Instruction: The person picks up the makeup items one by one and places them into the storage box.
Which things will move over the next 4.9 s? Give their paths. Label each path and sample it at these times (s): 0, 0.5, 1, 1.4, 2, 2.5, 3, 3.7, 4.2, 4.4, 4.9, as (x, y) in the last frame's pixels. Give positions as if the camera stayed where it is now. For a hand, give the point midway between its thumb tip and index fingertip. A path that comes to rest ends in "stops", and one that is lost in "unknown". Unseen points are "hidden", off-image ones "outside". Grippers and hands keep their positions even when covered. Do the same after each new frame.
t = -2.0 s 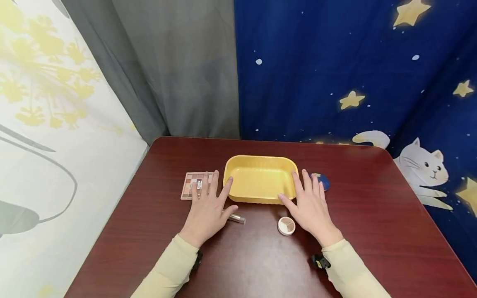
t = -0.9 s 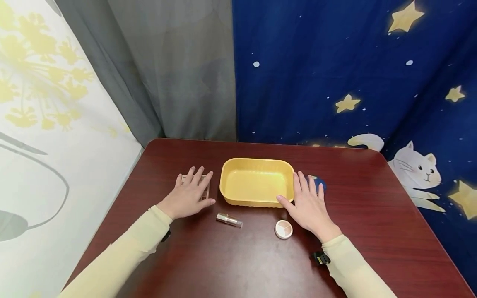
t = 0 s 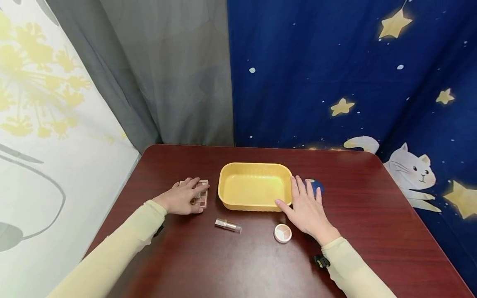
square eyeshadow palette: (192, 194) (193, 194) (193, 194) (193, 195) (196, 190) (200, 183) (211, 177) (230, 177) (236, 179) (237, 179) (242, 181)
left hand: (201, 197) (199, 197) (199, 197) (200, 197) (203, 191) (207, 183) (219, 177) (237, 180) (243, 183) (245, 183) (250, 185)

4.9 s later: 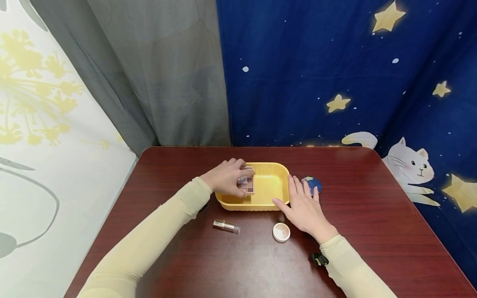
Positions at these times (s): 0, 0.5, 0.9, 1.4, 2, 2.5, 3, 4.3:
left hand: (247, 185) (247, 188) (247, 190) (247, 192) (248, 193) (247, 188) (242, 194) (229, 224)

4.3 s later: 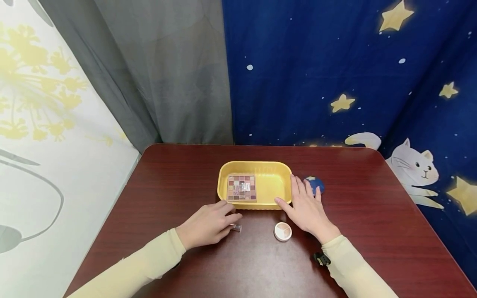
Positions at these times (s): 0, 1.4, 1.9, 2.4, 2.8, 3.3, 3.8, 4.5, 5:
clear and gold lipstick tube: (231, 226) (231, 226) (232, 223) (235, 212) (236, 199) (239, 193) (241, 195) (241, 198) hidden
left hand: (231, 223) (227, 227) (229, 224) (232, 213) (233, 201) (238, 195) (240, 196) (235, 197) (235, 198)

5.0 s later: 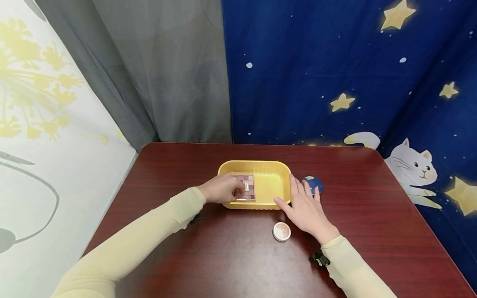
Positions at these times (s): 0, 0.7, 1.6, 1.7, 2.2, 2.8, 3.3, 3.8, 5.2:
left hand: (234, 198) (236, 201) (237, 175) (235, 174) (229, 181) (226, 183) (227, 185) unknown

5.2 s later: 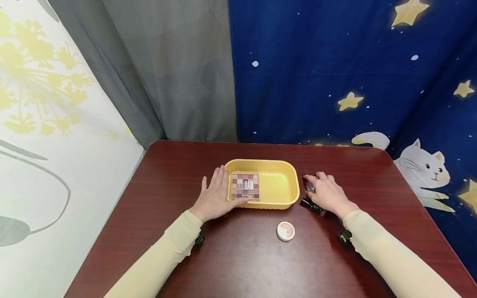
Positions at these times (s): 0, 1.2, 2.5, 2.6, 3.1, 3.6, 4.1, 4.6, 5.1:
round blue compact: (314, 185) (304, 173) (272, 178) stops
right hand: (302, 185) (292, 171) (264, 179) (264, 180) (263, 184) (260, 183) (259, 184) (259, 183) (261, 178)

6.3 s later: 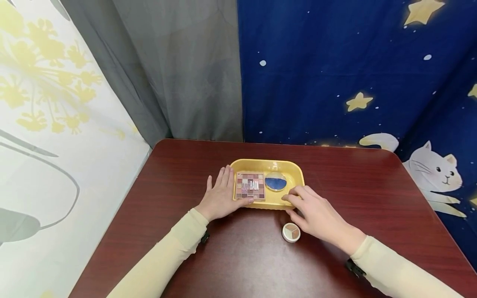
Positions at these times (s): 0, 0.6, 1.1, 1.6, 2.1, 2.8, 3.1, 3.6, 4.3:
small round white concealer pot: (291, 233) (291, 233) (291, 233) (290, 232) (289, 232) (285, 213) (285, 198) (279, 191) (276, 193)
right hand: (282, 207) (283, 225) (283, 229) (281, 234) (280, 235) (277, 215) (276, 199) (270, 193) (267, 195)

